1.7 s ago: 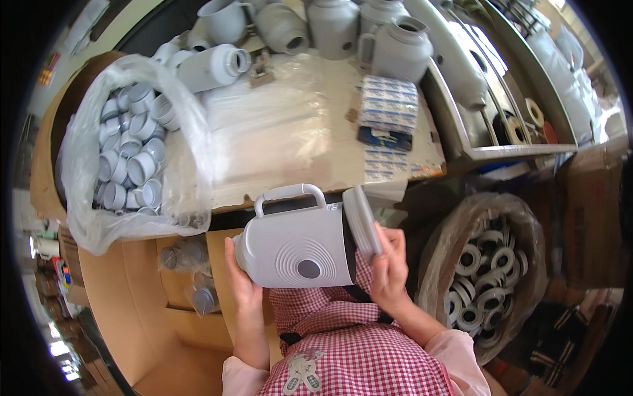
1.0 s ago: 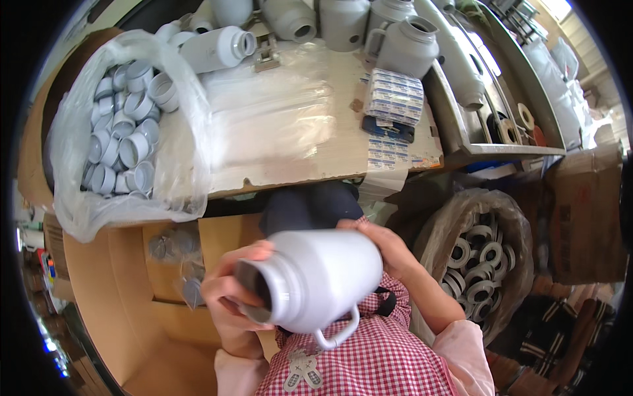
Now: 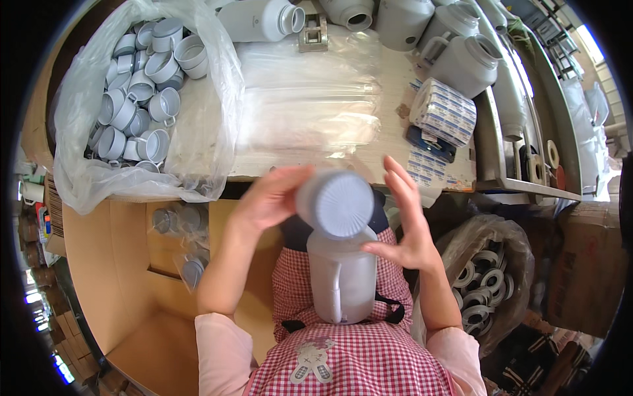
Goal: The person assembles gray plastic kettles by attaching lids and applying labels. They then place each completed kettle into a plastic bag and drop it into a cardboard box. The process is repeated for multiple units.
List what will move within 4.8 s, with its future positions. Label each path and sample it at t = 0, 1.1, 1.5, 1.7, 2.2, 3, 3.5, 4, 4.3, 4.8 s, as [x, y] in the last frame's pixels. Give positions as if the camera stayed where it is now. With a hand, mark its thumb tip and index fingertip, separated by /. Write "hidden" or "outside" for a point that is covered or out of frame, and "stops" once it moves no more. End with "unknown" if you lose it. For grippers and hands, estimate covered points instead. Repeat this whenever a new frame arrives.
gray plastic kettle body: [342, 277] [345, 284] [347, 273] [347, 273] [347, 273] [347, 273] [347, 273] [347, 273] [331, 270] [169, 267]
gray cup lid with handle: [336, 203] [341, 231] [346, 214] [346, 214] [346, 214] [346, 214] [346, 214] [346, 214] [277, 221] [157, 279]
clear plastic bag: hidden hidden [306, 126] [314, 123] [317, 118] [324, 121] [333, 177] [369, 251] [309, 262] [162, 272]
left hand: [303, 165]/[324, 170] [309, 213]/[330, 217] [293, 174]/[298, 172] [295, 156]/[285, 137] [306, 97]/[305, 95] [291, 132]/[304, 126] [294, 252]/[295, 268] [310, 285]/[318, 272] [290, 302]/[299, 297] [180, 244]/[177, 246]
right hand: [358, 249]/[388, 168] [350, 214]/[349, 207] [283, 125]/[291, 122] [293, 101]/[299, 106] [307, 83]/[302, 88] [361, 97]/[348, 106] [375, 243]/[385, 244] [398, 323]/[398, 321] [423, 281]/[421, 282] [412, 241]/[409, 243]

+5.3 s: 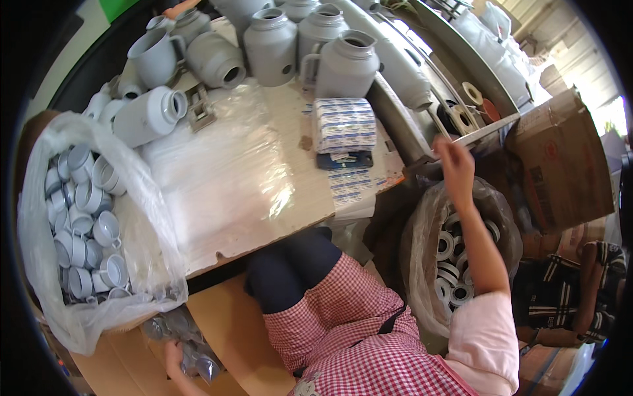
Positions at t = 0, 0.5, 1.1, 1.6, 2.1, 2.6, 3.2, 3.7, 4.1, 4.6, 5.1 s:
gray plastic kettle body: [404, 77] [439, 86] [487, 169] [312, 307] [320, 299] [316, 303] [320, 315] [318, 315] [320, 311] [313, 289] [304, 325]
small blue and white label: hidden hidden hidden hidden [362, 189] [357, 191] [313, 287] [312, 286] [308, 284] [338, 301] [362, 313]
left hand: [180, 342]/[177, 337] [203, 336]/[199, 330] [261, 305]/[261, 292] [260, 280]/[266, 308] [298, 270]/[289, 289] [277, 280]/[281, 290] [302, 296]/[296, 289] [309, 294]/[299, 290] [303, 292]/[296, 291] [329, 388]/[293, 345] [283, 301]/[264, 285]
right hand: [438, 146]/[436, 145] [460, 115]/[475, 99] [492, 218]/[514, 196] [384, 206]/[377, 208] [357, 200]/[358, 181] [365, 197]/[365, 192] [322, 280]/[320, 278] [323, 279]/[320, 276] [319, 276]/[331, 254] [350, 224]/[330, 239] [470, 263]/[481, 263]

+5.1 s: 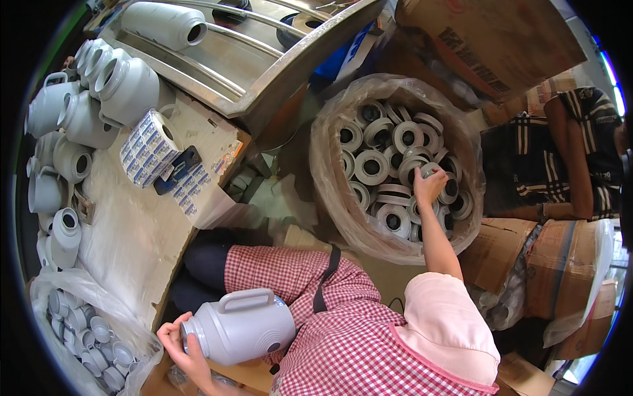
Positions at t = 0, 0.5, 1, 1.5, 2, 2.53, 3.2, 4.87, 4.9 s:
gray plastic kettle body: [242, 330] [240, 328] [213, 341] [202, 334] [195, 335] [202, 336] [217, 331] [236, 316] [236, 316]
small blue and white label: [280, 302] [280, 304] [230, 296] [205, 284] [239, 318] [226, 306] hidden hidden hidden
gray ring-shaped kettle base: [427, 176] [317, 183] [249, 267] [227, 303] [232, 302] [229, 315] [270, 313] hidden hidden
left hand: [189, 330]/[177, 319] [197, 330]/[206, 338] [181, 365]/[187, 351] [180, 351]/[186, 332] [173, 364]/[169, 336] [176, 340]/[181, 318] [164, 322]/[173, 306] [106, 345]/[109, 345] [102, 344]/[105, 344]
right hand: [419, 171]/[433, 166] [345, 189]/[342, 159] [259, 289]/[231, 229] [247, 330]/[209, 263] [254, 342]/[213, 262] [263, 347]/[202, 300] [256, 333]/[207, 288] [219, 242]/[216, 243] [217, 240]/[213, 240]

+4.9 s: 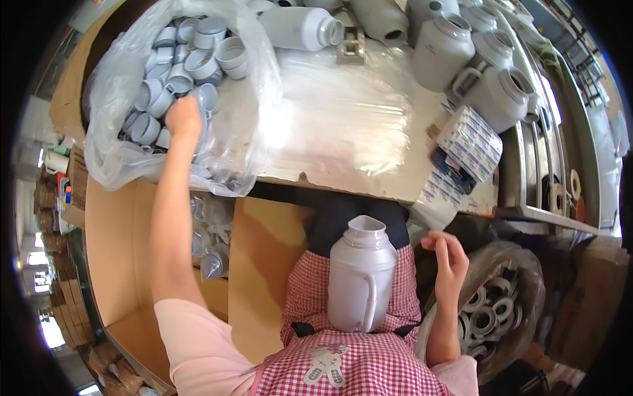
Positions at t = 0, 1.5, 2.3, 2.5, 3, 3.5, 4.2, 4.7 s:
gray plastic kettle body: [362, 278] [364, 304] [360, 284] [360, 284] [360, 284] [360, 284] [360, 284] [379, 297]
gray cup lid with handle: [195, 127] [376, 250] [364, 227] [364, 227] [364, 227] [364, 227] [364, 227] [382, 230]
clear plastic bag: hidden hidden [351, 133] [334, 112] [378, 149] [359, 135] [355, 246] [375, 285]
left hand: [190, 106]/[189, 109] [357, 240]/[367, 231] [322, 172]/[317, 160] [327, 174]/[319, 162] [296, 154]/[309, 161] [336, 156]/[348, 151] [320, 316]/[326, 317] [361, 306]/[365, 304]
right hand: [439, 239]/[431, 232] [386, 246]/[382, 227] [331, 129]/[334, 130] [359, 101]/[356, 110] [419, 116]/[407, 123] [398, 132]/[382, 144] [388, 308]/[390, 301] [425, 332]/[426, 331]

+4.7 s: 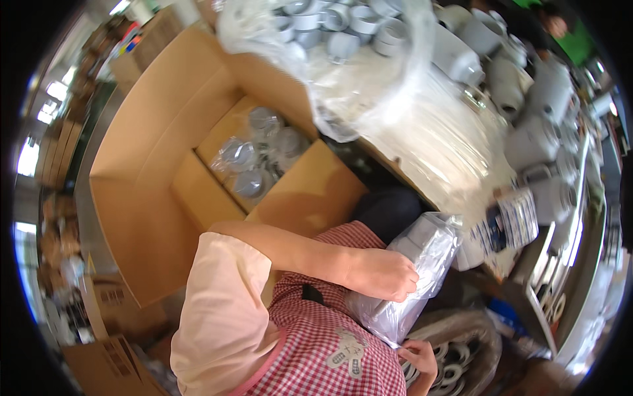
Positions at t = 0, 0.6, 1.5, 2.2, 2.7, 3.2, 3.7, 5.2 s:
gray plastic kettle body: [401, 292] [212, 127] [228, 132] hidden hidden hidden hidden hidden
gray cup lid with handle: [433, 238] [179, 121] [214, 127] hidden hidden hidden hidden hidden
clear plastic bag: [410, 277] [197, 124] [222, 128] hidden hidden hidden hidden hidden
gray plastic kettle body: [581, 221] [581, 221] [581, 221] [581, 221] [581, 221] [565, 233] [586, 326] [408, 257]
left hand: [388, 290]/[392, 291] [224, 125]/[221, 126] [241, 132]/[243, 126] [249, 119]/[246, 116] [269, 103]/[265, 95] [288, 146]/[282, 132] [349, 163]/[355, 153] [413, 206]/[397, 217]
right hand: [398, 351]/[398, 351] [438, 284]/[433, 287] [432, 287]/[428, 288] [418, 295]/[417, 290] [511, 310]/[508, 309] [545, 244]/[556, 259] [536, 347]/[555, 352] [466, 239]/[473, 239]

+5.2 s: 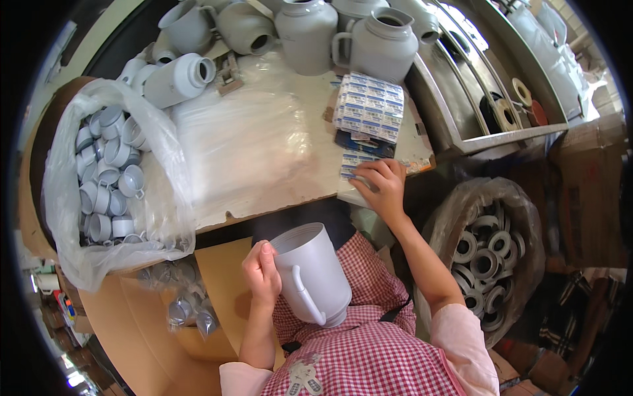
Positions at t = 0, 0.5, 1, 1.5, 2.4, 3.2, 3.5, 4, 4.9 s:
gray plastic kettle body: [311, 274] [311, 289] [301, 295] [303, 290] [295, 287] [278, 285] [281, 289] [263, 283] [237, 301]
small blue and white label: [352, 174] [337, 240] [305, 260] [306, 258] [353, 298] [322, 260] [321, 250] [313, 243] hidden
gray ring-shaped kettle base: hidden hidden hidden hidden [459, 276] [368, 264] [339, 284] [339, 262] hidden
left hand: [265, 242]/[271, 258] [291, 267]/[286, 261] [296, 266]/[292, 261] [297, 265]/[291, 260] [268, 255]/[268, 242] [208, 287]/[219, 278] [221, 272]/[239, 265] [196, 280]/[207, 269] [137, 184]/[123, 201]
right hand: [356, 181]/[359, 175] [347, 237]/[346, 235] [314, 258]/[316, 254] [325, 242]/[351, 230] [458, 283]/[459, 281] [360, 288]/[373, 227] [338, 319]/[344, 239] [358, 280]/[338, 239] [301, 292]/[289, 283]

